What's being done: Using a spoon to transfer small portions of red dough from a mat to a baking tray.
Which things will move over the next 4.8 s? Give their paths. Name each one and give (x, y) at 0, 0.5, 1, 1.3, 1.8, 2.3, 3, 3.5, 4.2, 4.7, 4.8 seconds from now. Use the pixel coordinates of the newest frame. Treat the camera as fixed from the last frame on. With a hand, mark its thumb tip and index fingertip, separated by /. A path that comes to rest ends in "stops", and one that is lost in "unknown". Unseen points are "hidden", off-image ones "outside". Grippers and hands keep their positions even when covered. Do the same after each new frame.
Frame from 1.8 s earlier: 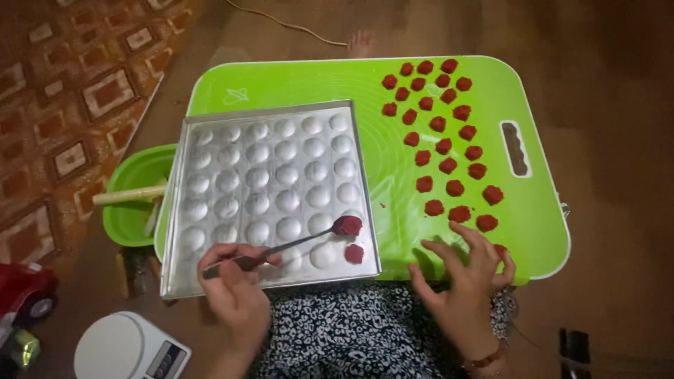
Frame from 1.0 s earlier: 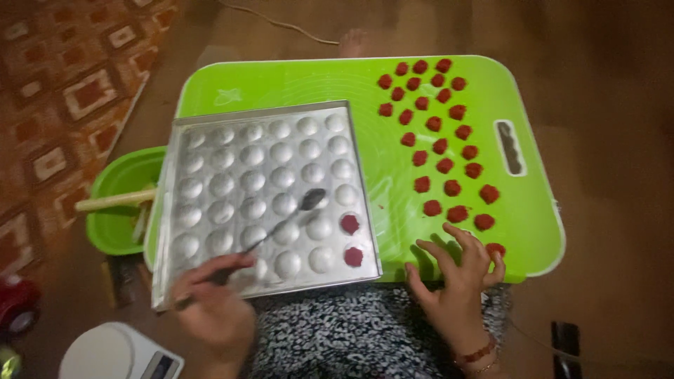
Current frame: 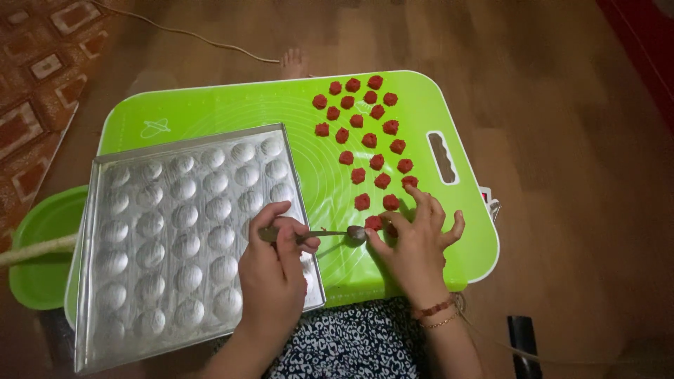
long metal spoon: (316, 234) (275, 234) (228, 255) (231, 250) (149, 256) (298, 214) (256, 203) (183, 214) (297, 182) (298, 173) (274, 174)
red dough piece: (373, 223) (351, 220) (286, 220) (287, 216) (288, 223) stops
red dough piece: (362, 201) (362, 201) (362, 201) (362, 201) (362, 201) (362, 201) (326, 190) (275, 194) hidden hidden hidden
red dough piece: (357, 176) (357, 176) (357, 176) (357, 176) (357, 176) (357, 176) (357, 176) (357, 176) (357, 176) (351, 171) (334, 167)
left hand: (290, 231)/(286, 207) (216, 243)/(216, 219) (185, 281)/(183, 258) (193, 279)/(187, 256) (71, 296)/(62, 275) (269, 212)/(267, 192) (205, 206)/(211, 184) (138, 222)/(136, 201) (267, 178)/(270, 162) (271, 172)/(274, 152) (239, 174)/(243, 152)
right hand: (364, 236)/(381, 224) (353, 234)/(373, 209) (291, 240)/(298, 206) (285, 232)/(293, 212) (309, 224)/(315, 196) (356, 222)/(376, 198) (330, 200)/(340, 184) (275, 202)/(284, 194) (355, 191)/(368, 170) (353, 182)/(365, 172) (335, 178)/(347, 165)

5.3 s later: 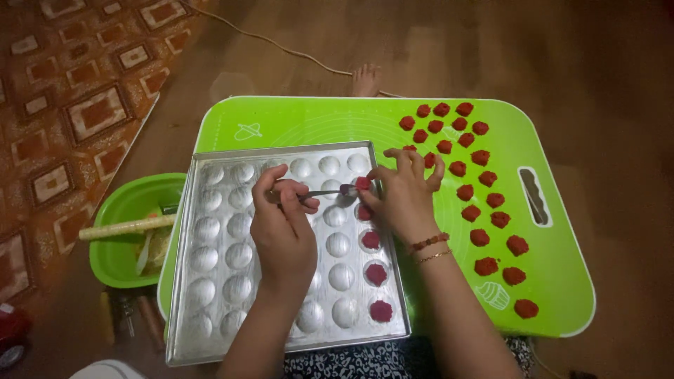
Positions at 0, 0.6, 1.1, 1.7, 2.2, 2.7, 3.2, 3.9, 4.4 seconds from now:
long metal spoon: (314, 194) (390, 177) (414, 171) (307, 157) (295, 154) (382, 137) (306, 146) (281, 157) (401, 158)
red dough piece: (436, 184) (436, 184) (443, 180) (355, 161) (359, 165) stops
red dough piece: (409, 149) (409, 149) (409, 149) (409, 149) (409, 149) (412, 156) (345, 156) (327, 168) (327, 168)
left hand: (283, 190)/(283, 168) (364, 168)/(363, 149) (394, 160)/(396, 141) (277, 148)/(278, 130) (254, 146)/(257, 128) (363, 122)/(364, 109) (274, 129)/(275, 111) (231, 149)/(238, 129) (379, 144)/(379, 130)
right hand: (363, 194)/(370, 180) (445, 189)/(456, 176) (435, 190)/(445, 180) (359, 166)/(361, 155) (415, 152)/(420, 137) (412, 167)/(421, 154) (348, 167)/(352, 158) (409, 155)/(418, 137) (434, 180)/(436, 161)

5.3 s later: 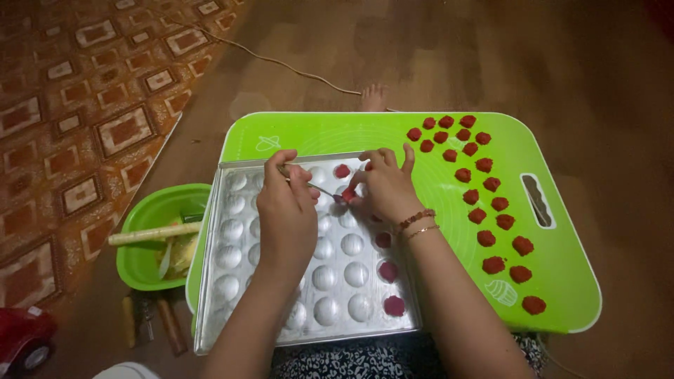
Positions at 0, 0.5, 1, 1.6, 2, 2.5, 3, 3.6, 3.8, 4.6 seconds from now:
long metal spoon: (315, 187) (277, 201) (424, 171) (437, 163) (302, 221) (242, 255) (279, 251) (216, 295) (181, 317) (190, 313)
red dough piece: (462, 175) (462, 175) (462, 175) (457, 172) (366, 211) (351, 220) stops
red dough piece: (471, 197) (471, 197) (471, 197) (471, 197) (471, 197) (471, 197) (471, 197) (475, 189) (398, 213) (358, 243)
left hand: (292, 171)/(293, 156) (224, 191)/(231, 172) (400, 161)/(401, 148) (418, 152)/(419, 137) (261, 223)/(262, 197) (190, 266)/(187, 243) (230, 264)/(224, 242) (146, 323)/(139, 301) (112, 355)/(97, 335) outside/(91, 352)
right hand: (354, 203)/(355, 192) (375, 192)/(370, 174) (457, 182)/(469, 170) (449, 179)/(461, 171) (367, 219)/(372, 205) (351, 221)/(353, 210) (474, 187)/(486, 175) (468, 194)/(482, 188) (400, 229)/(405, 213) (520, 249)/(502, 213)

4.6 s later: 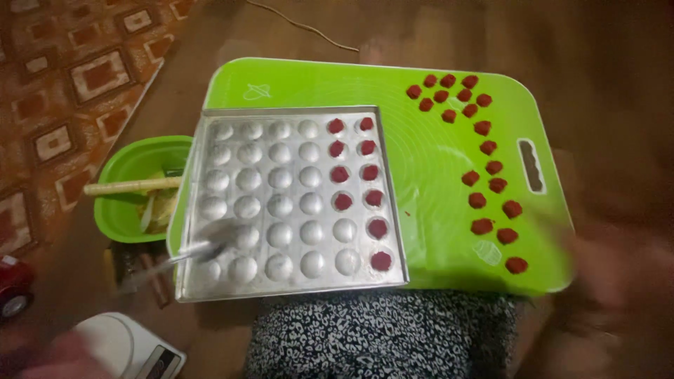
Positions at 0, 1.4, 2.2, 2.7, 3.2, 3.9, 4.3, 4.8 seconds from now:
long metal spoon: (168, 263) (391, 183) (187, 256) (420, 194) (463, 201) (272, 287) (281, 276) (256, 275)
red dough piece: (470, 178) (428, 186) (344, 227) stops
red dough piece: (476, 200) (476, 200) (476, 200) (476, 200) (480, 198) (347, 262) (348, 255) (342, 258)
left hand: (67, 323)/(62, 295) (357, 178)/(359, 157) (116, 279)/(139, 277) (387, 185)/(387, 168) (443, 205)/(452, 180) (234, 302)/(229, 272) (250, 290)/(246, 263) (211, 277)/(193, 264)
right hand: (508, 210)/(494, 175) (420, 202)/(434, 189) (655, 191)/outside (463, 209)/(477, 196) (468, 206)/(475, 196) (349, 273)/(354, 260) (350, 260)/(359, 254) (482, 229)/(498, 212)

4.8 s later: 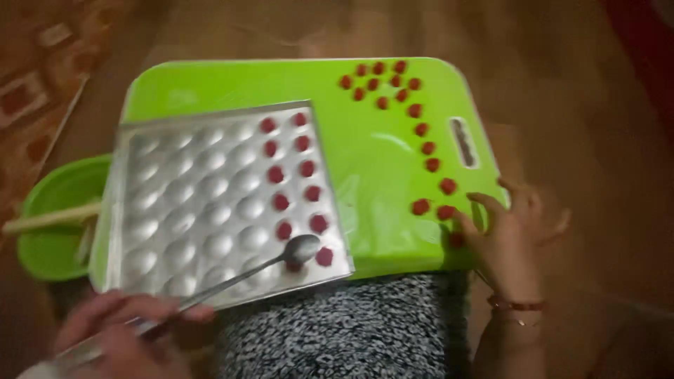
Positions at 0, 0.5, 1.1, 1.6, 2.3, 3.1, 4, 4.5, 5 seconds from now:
long metal spoon: (205, 295) (407, 209) (280, 272) (175, 333) (203, 295) (452, 208) (171, 346) (240, 313) (437, 247)
red dough piece: (420, 207) (420, 207) (358, 235) (273, 272) (401, 174) stops
red dough piece: (445, 213) (445, 213) (445, 213) (445, 213) (457, 213) (469, 213) (270, 268) stops
left hand: (150, 305)/(126, 293) (385, 205)/(384, 181) (232, 301)/(226, 269) outside/(101, 347) (66, 305)/(104, 285) (431, 214)/(429, 189) outside/(96, 372) (128, 370)/(134, 337) (409, 250)/(407, 225)
right hand: (449, 214)/(464, 195) (432, 227)/(442, 206) (356, 250)/(368, 231) (276, 286)/(276, 260) (463, 184)/(476, 169) (461, 229)/(473, 215) (272, 283)/(276, 261) (412, 248)/(426, 221) (459, 265)/(479, 245)

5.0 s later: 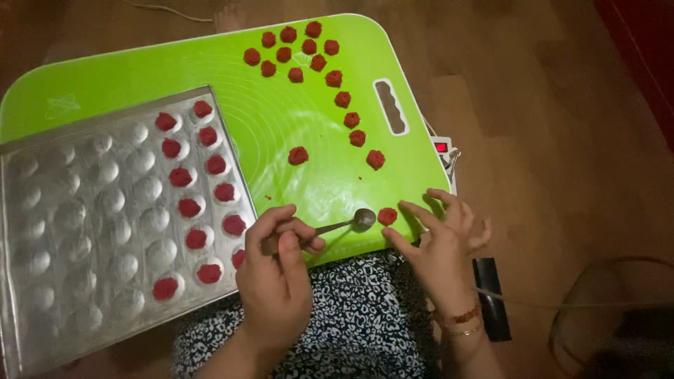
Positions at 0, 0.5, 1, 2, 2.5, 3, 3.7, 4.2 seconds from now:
long metal spoon: (324, 230) (239, 269) outside (289, 182) (362, 156) (85, 209) (306, 137) (253, 174)
red dough piece: (386, 216) (326, 221) (142, 263) (163, 253) stops
red dough piece: (375, 159) (375, 159) (375, 159) (375, 159) (382, 155) (307, 159) hidden hidden
red dough piece: (357, 138) (357, 138) (357, 138) (357, 138) (357, 138) (357, 138) (357, 138) (326, 151)
left hand: (293, 239)/(289, 212) (192, 300)/(179, 268) outside (261, 186)/(258, 161) (340, 171)/(349, 140) outside (279, 136)/(278, 115) (225, 192)/(215, 160)
right hand: (382, 236)/(399, 211) (323, 238)/(331, 216) (150, 278)/(157, 254) (391, 171)/(408, 152) (381, 166)/(386, 150) (296, 172)/(307, 156) (364, 154)/(374, 130) (323, 170)/(328, 148)

